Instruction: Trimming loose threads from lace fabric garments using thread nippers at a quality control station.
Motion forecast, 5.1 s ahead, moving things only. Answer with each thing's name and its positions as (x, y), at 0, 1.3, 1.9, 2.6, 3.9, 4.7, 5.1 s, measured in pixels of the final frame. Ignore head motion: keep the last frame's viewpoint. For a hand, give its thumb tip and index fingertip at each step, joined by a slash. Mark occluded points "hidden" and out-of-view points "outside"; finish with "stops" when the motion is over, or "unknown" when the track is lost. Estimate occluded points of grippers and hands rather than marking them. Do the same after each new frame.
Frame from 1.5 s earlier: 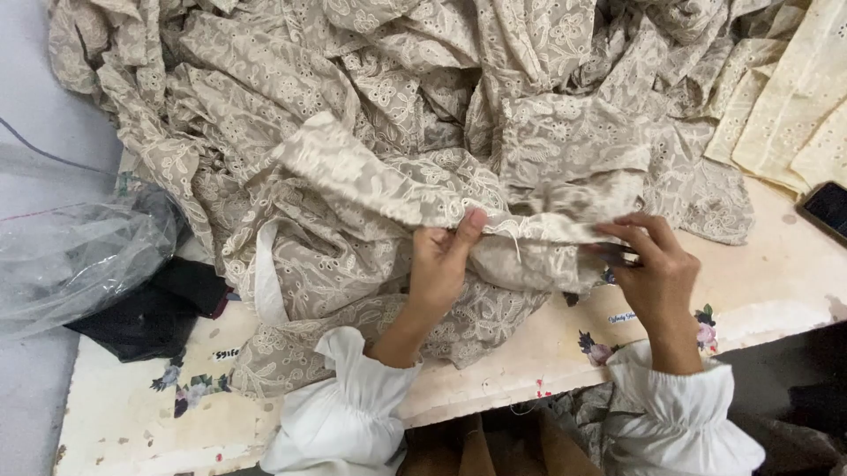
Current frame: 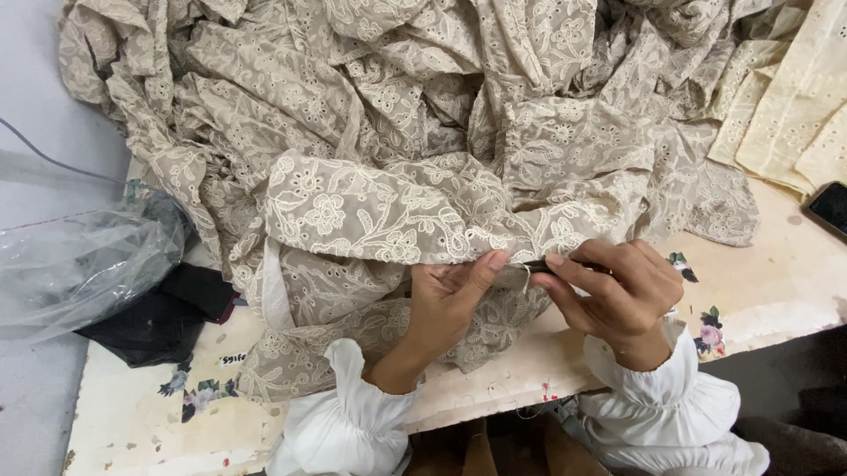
beige lace garment: (417, 245) (417, 244) (415, 243) (422, 247) (418, 258) (411, 269) (422, 274)
dark thread nippers: (543, 266) (540, 272) (543, 272) (613, 252) (594, 257) (616, 193) (683, 230)
left hand: (502, 262)/(502, 288) (506, 270)/(505, 292) (509, 273)/(506, 294) (391, 213)/(438, 220) (190, 241)/(140, 191) (221, 224)/(247, 278) (222, 218)/(249, 272)
right hand: (544, 265)/(550, 259) (537, 268)/(553, 263) (544, 268)/(552, 268) (579, 248)/(570, 253) (593, 218)/(597, 214) (581, 218)/(580, 226) (643, 266)/(630, 260)

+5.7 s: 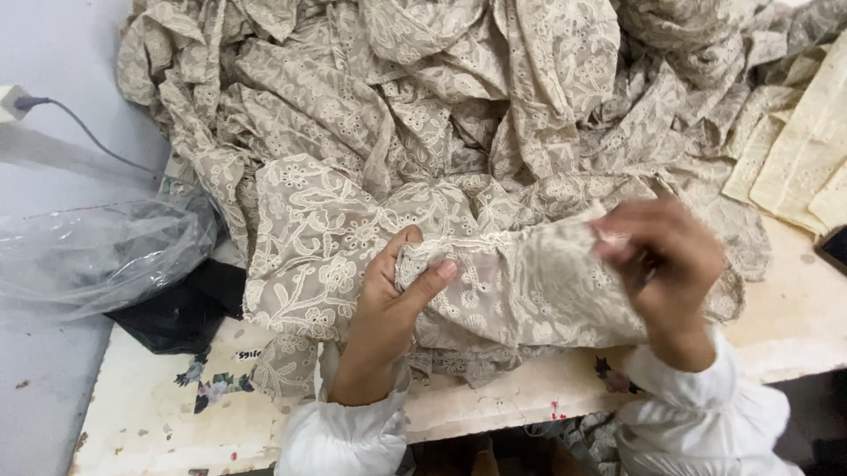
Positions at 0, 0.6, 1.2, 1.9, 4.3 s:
beige lace garment: (463, 264) (473, 254) (460, 262) (433, 266) (459, 144)
dark thread nippers: (644, 264) (558, 303) (612, 253) (516, 305) hidden
left hand: (448, 269)/(421, 229) (486, 272)/(463, 288) (272, 262)/(236, 240) (458, 204)/(423, 177) (77, 56)/(80, 45)
right hand: (601, 244)/(605, 226) (518, 267)/(519, 265) (581, 241)/(582, 234) (496, 314)/(481, 284) outside

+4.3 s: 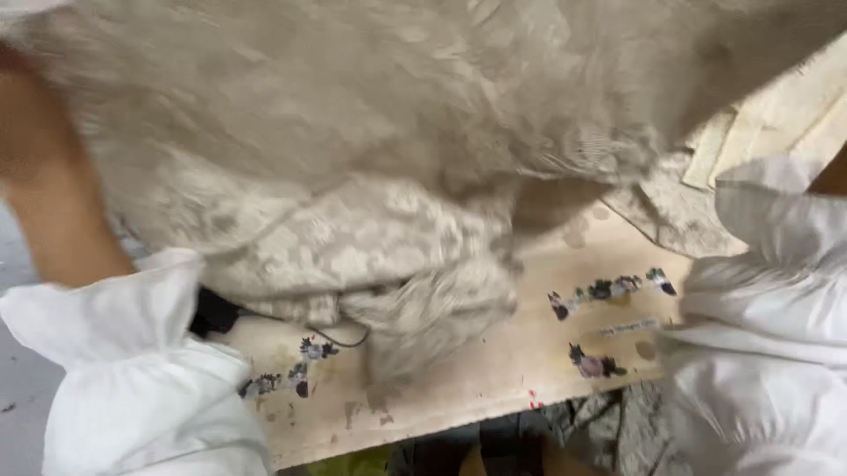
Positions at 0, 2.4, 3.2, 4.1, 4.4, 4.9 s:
beige lace garment: (410, 132) (617, 434) hidden hidden hidden hidden
beige lace garment: hidden (384, 205) (364, 226) (477, 263) (473, 285) (534, 242)
dark thread nippers: hidden (751, 322) (431, 219) (662, 235) (526, 279) (517, 262)
left hand: (37, 69)/(40, 59) outside/(669, 455) (496, 310)/(501, 295) (441, 260)/(423, 252) (462, 293)/(464, 264) (337, 212)/(321, 166)
right hand: (782, 18)/(785, 26) (772, 333)/(733, 299) (420, 226)/(411, 218) (631, 226)/(623, 205) (504, 297)/(493, 268) unknown

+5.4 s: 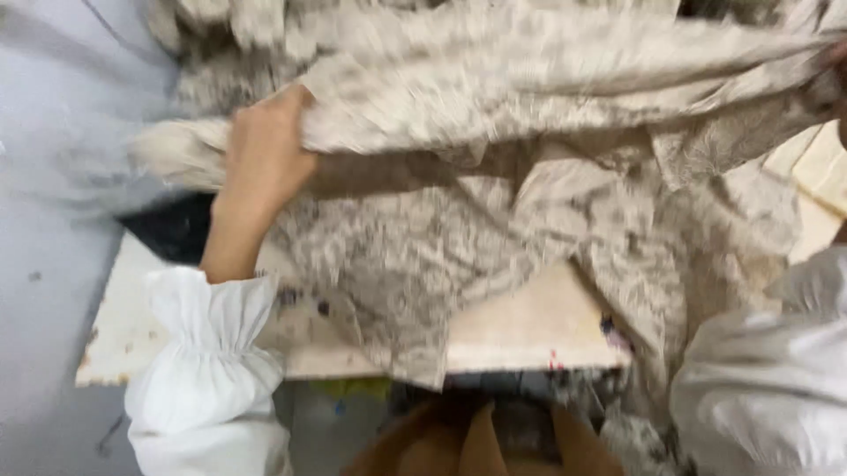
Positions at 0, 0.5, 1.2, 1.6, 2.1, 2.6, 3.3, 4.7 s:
beige lace garment: (529, 159) (497, 185) (491, 201) (468, 216) (533, 160) (521, 202) (544, 241) (557, 216)
dark thread nippers: (575, 222) (569, 205) (524, 226) (485, 170) (751, 79) (700, 338) (644, 326) (630, 196)
left hand: (288, 150)/(307, 107) (463, 339)/(478, 311) (352, 156)/(294, 112) (324, 246)/(312, 224) (361, 49)/(330, 15) (377, 339)/(366, 355) (496, 354)/(475, 331) (541, 216)/(532, 208)

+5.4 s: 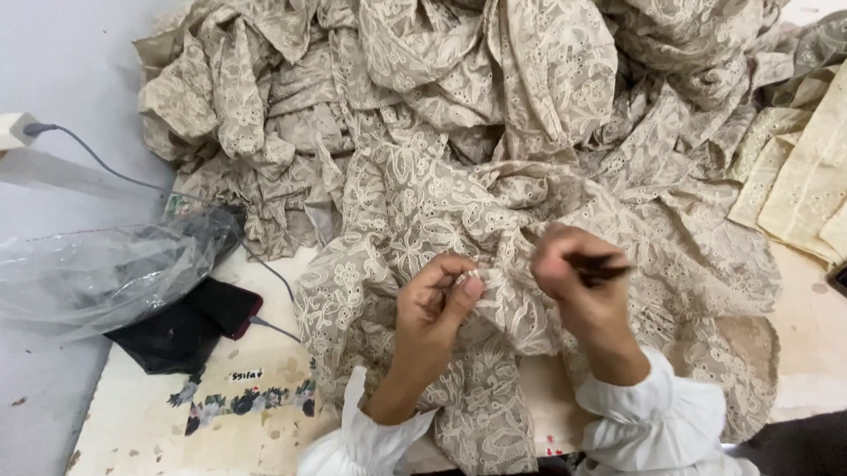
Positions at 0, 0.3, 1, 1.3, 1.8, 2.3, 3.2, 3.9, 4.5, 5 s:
dark thread nippers: (598, 268) (549, 285) (522, 289) (512, 289) (566, 275) (562, 314) (538, 304) (575, 292) (548, 326) (594, 424)
left hand: (479, 280)/(488, 276) (471, 284)/(482, 279) (474, 285)/(487, 282) (480, 291)/(486, 283) (504, 305)/(504, 293) (478, 295)/(469, 292) (483, 305)/(472, 310) (491, 314)/(484, 310) (448, 335)/(453, 337) (467, 332)/(465, 359)
right hand: (536, 268)/(527, 278) (543, 298)/(540, 266) (518, 292)/(516, 279) (509, 300)/(513, 276) (525, 272)/(518, 275) (542, 338)/(536, 289) (523, 318)/(526, 292) (553, 326)/(540, 270) (534, 291)/(536, 290) (564, 419)/(548, 389)

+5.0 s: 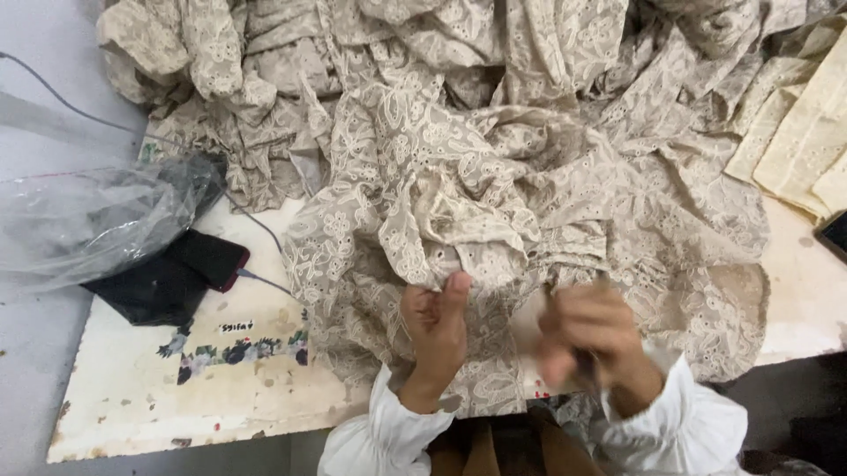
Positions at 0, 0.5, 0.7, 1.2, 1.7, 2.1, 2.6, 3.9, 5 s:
beige lace garment: (510, 231) (508, 225) (512, 220) (504, 222) (499, 224) (498, 226) (500, 224) (506, 228) (500, 200)
dark thread nippers: (585, 364) (565, 354) (562, 397) (527, 294) (540, 318) (549, 303) (601, 351) (623, 237) (569, 263)
left hand: (460, 278)/(457, 305) (491, 298)/(455, 347) (485, 284)/(478, 296) (474, 287)/(472, 324) (472, 291)/(441, 333) (476, 293)/(445, 346) (461, 292)/(461, 304) (420, 257)/(426, 254) (405, 268)/(390, 265)
right hand: (556, 359)/(540, 333) (516, 328)/(523, 299) (529, 382)/(509, 356) (514, 300)/(507, 290) (505, 319)/(526, 295) (552, 325)/(558, 284) (549, 339)/(543, 337) (592, 230)/(585, 255) (555, 250)/(564, 245)

